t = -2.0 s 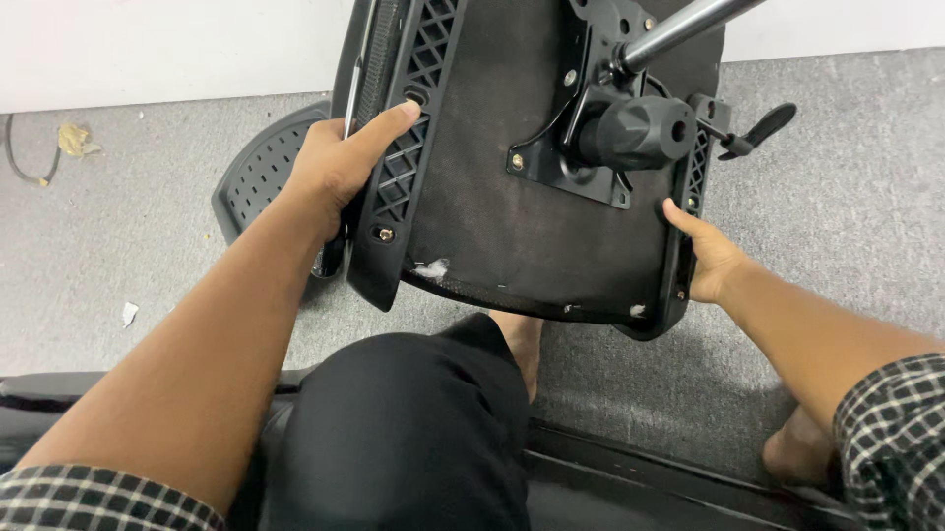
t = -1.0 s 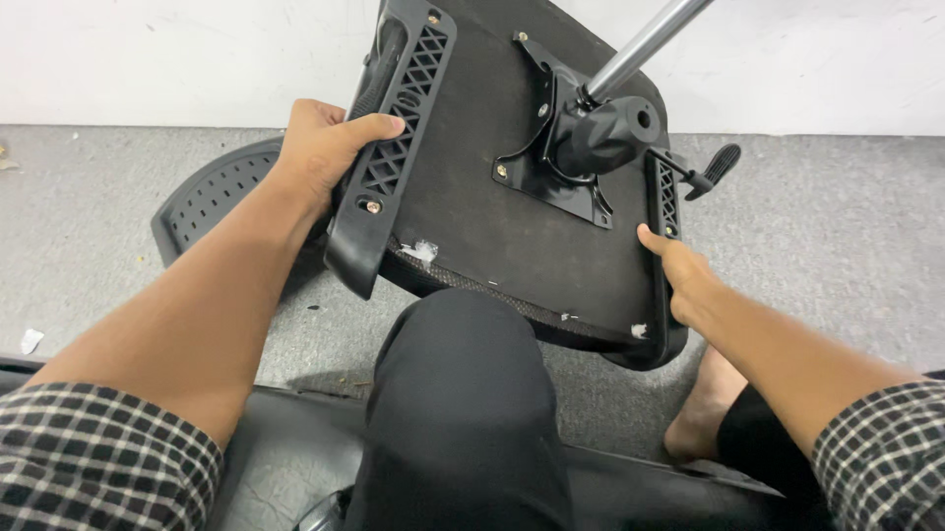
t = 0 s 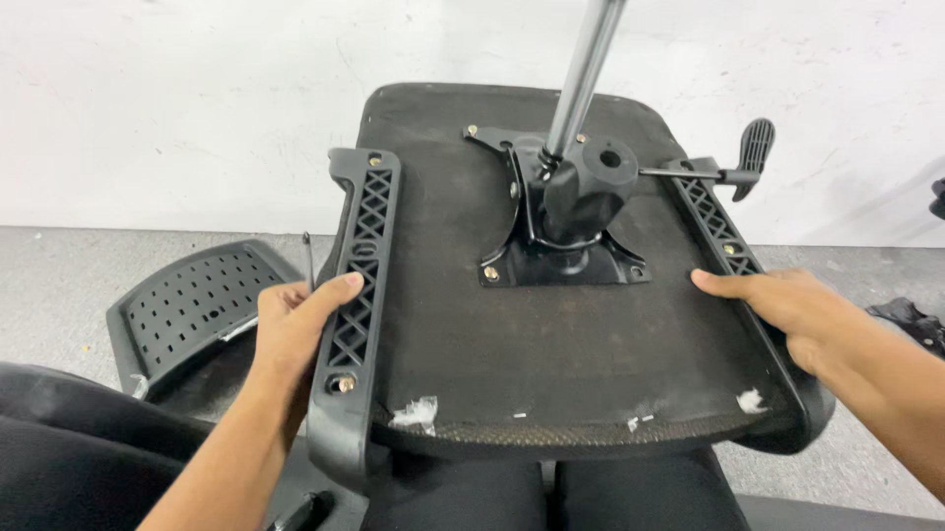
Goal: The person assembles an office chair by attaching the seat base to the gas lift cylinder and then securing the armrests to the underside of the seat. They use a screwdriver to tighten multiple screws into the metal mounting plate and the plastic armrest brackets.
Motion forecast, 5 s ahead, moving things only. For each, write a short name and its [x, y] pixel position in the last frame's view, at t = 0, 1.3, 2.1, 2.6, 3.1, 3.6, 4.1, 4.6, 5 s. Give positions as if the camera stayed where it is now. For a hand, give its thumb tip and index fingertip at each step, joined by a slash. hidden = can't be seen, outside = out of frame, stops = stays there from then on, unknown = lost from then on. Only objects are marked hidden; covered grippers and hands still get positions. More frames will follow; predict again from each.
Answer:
black office chair seat assembly: [549, 273] [582, 324] [592, 336] stops
black-handled screwdriver: [310, 288] [318, 314] [434, 137] [472, 191] [467, 187] [507, 141] [598, 161] [577, 165] [578, 177]
brass screw: [490, 273] [509, 321] [518, 332] stops
left hand: [353, 281]/[357, 304] [349, 323]/[346, 361] [457, 161]/[450, 168] [456, 97]/[473, 145] [394, 123]/[453, 143] [463, 78]/[509, 130] [562, 231]/[541, 195] [513, 344]/[507, 289] [505, 346]/[507, 322]
right hand: [699, 279]/[716, 310] [734, 330]/[781, 343] [628, 197]/[641, 183] [621, 179]/[605, 194] [530, 279]/[508, 202] [561, 148]/[544, 135] [673, 144]/[651, 149] [634, 122]/[633, 108] [609, 93]/[620, 105]

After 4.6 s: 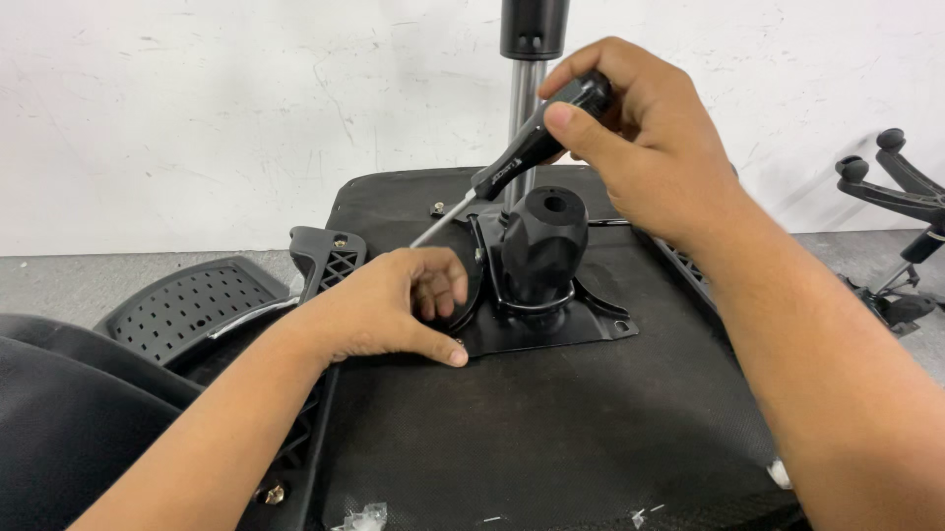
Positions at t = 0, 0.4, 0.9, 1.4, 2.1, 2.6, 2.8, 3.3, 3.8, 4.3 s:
black-handled screwdriver: [509, 167] [508, 175] [500, 181] [500, 206] [497, 211] [485, 210] [483, 210] [476, 204] [467, 205] [481, 206]
left hand: [463, 363]/[458, 308] [455, 367]/[459, 342] [454, 366]/[446, 349] [454, 367]/[451, 339] stops
right hand: [558, 118]/[557, 107] [524, 85]/[540, 100] [515, 56]/[534, 97] [494, 96]/[512, 123] [483, 100]/[503, 124] [462, 100]/[490, 112] [461, 105]/[482, 107] [476, 105]/[470, 105] [464, 119]/[486, 138] [470, 86]/[514, 118]

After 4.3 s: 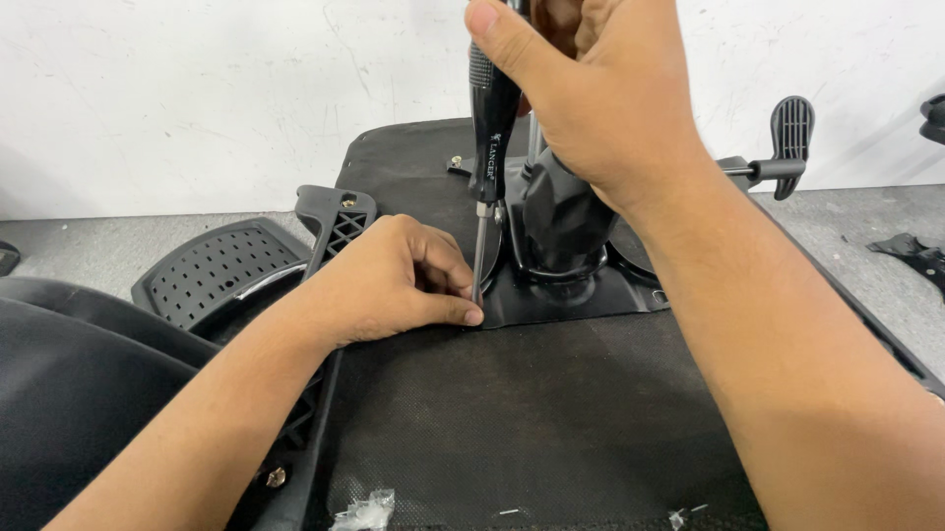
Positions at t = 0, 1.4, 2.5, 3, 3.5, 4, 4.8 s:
left hand: [477, 321]/[465, 312] [476, 320]/[468, 308] [477, 324]/[466, 311] [481, 341]/[466, 313] [478, 327]/[467, 312] [477, 334]/[468, 311] [475, 321]/[464, 308]
right hand: [473, 10]/[527, 48] [497, 16]/[472, 13] [525, 16]/outside [525, 9]/outside [538, 16]/outside [542, 2]/[542, 20] [539, 23]/[516, 7]

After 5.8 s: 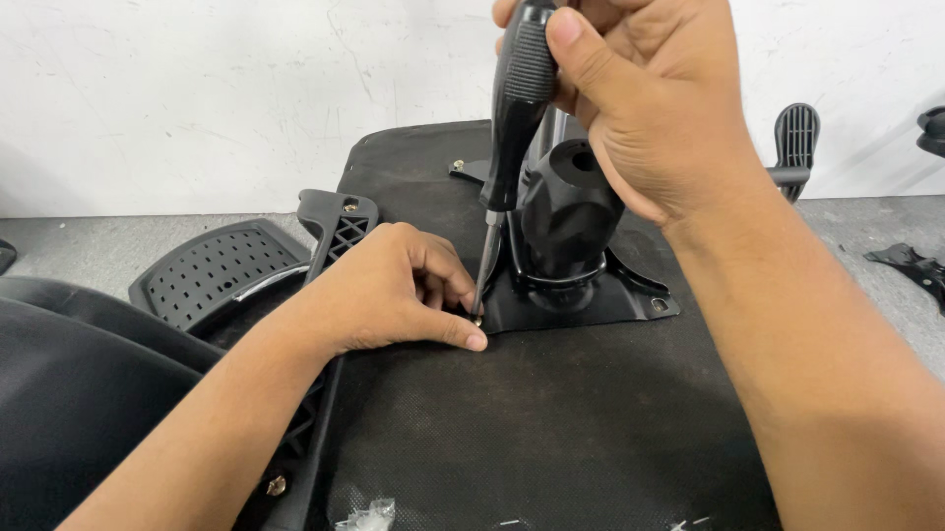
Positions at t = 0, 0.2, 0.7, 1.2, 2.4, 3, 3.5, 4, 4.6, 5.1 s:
black-handled screwdriver: [506, 159] [505, 162] [502, 162] [508, 173] [498, 165] [501, 167] [505, 167] [517, 168] [526, 158] [520, 157]
left hand: [479, 350]/[469, 316] [480, 347]/[468, 315] [475, 332]/[469, 313] [473, 335]/[472, 313] [479, 345]/[464, 316] [473, 332]/[469, 313] [479, 349]/[467, 316] [474, 331]/[476, 316] stops
right hand: [552, 15]/[534, 4] [555, 18]/[526, 24] [559, 21]/[528, 29] [577, 48]/[551, 56] [560, 41]/[532, 48] [550, 28]/[548, 55] [563, 24]/[560, 60] [572, 32]/[586, 74] [572, 26]/[570, 60] [569, 29]/[570, 61]

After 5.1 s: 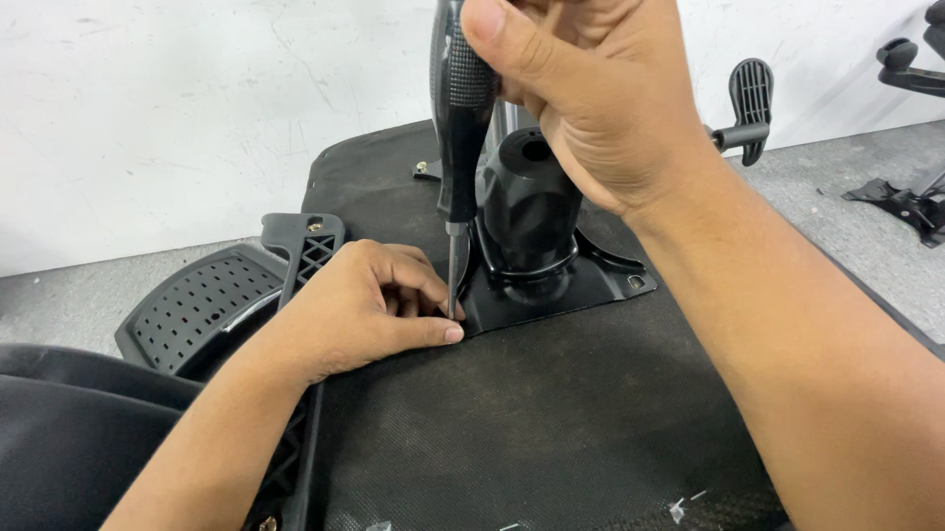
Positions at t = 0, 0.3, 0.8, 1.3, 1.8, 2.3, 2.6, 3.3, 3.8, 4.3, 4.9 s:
black-handled screwdriver: [459, 161] [458, 155] [451, 158] [445, 177] [448, 164] [424, 180] [428, 180] [443, 187] [440, 187] [436, 190] [432, 192]
left hand: [456, 339]/[454, 321] [455, 339]/[451, 321] [461, 339]/[462, 326] [460, 340]/[461, 327] [463, 333]/[464, 322] [463, 330]/[461, 318] [470, 353]/[452, 322] [466, 354]/[454, 326] [470, 351]/[458, 323] [474, 350]/[452, 326] [459, 332]/[455, 323]
right hand: [487, 22]/[494, 56] [500, 18]/[468, 34] [400, 61]/[435, 54] [409, 128]/[400, 100] outside/[392, 64] outside/[420, 140] outside/[437, 145] outside/[472, 129] outside/[466, 130] outside/[459, 133] outside/[450, 130]

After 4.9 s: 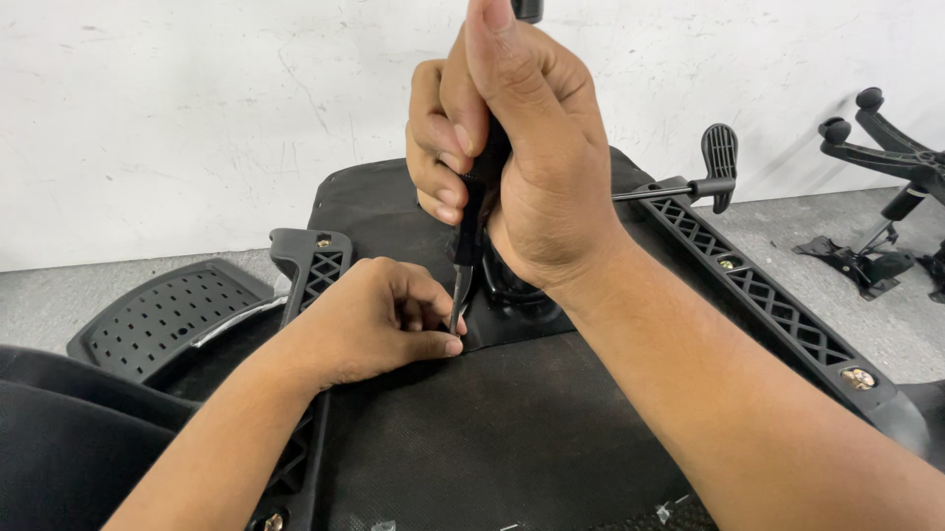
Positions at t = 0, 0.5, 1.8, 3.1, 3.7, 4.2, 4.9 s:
black-handled screwdriver: [474, 218] [457, 204] [452, 192] [457, 194] [462, 201] [458, 201] [467, 195]
left hand: [457, 350]/[454, 341] [456, 352]/[452, 339] [466, 368]/[438, 341] [461, 361]/[446, 338] [468, 374]/[445, 343] [461, 356]/[446, 341] [467, 365]/[445, 343]
right hand: [501, 7]/[489, 166] [461, 11]/[419, 112] [446, 73]/[442, 131] [474, 65]/[434, 70] [448, 86]/[437, 67] [456, 78]/[444, 67] [506, 56]/[458, 79]

